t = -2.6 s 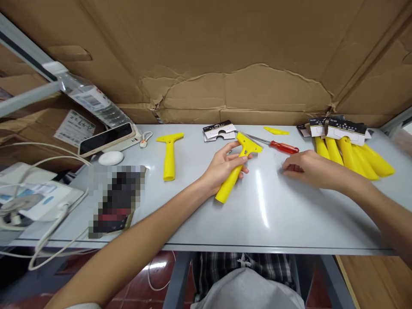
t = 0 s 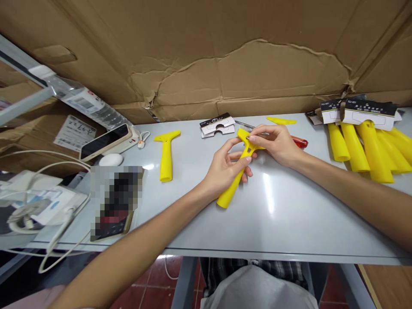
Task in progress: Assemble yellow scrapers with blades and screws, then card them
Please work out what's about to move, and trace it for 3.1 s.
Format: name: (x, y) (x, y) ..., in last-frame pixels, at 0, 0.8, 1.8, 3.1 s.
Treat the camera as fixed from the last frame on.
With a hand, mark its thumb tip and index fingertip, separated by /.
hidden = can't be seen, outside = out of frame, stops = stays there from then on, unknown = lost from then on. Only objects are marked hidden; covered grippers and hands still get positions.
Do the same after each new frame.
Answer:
yellow plastic scraper: (236, 175) (236, 176) (231, 167) (230, 168)
red-handled screwdriver: (297, 141) (297, 141) hidden (305, 130)
left hand: (258, 156)/(249, 140) (257, 157)/(248, 140) (246, 148)/(238, 136) (244, 147)/(235, 137)

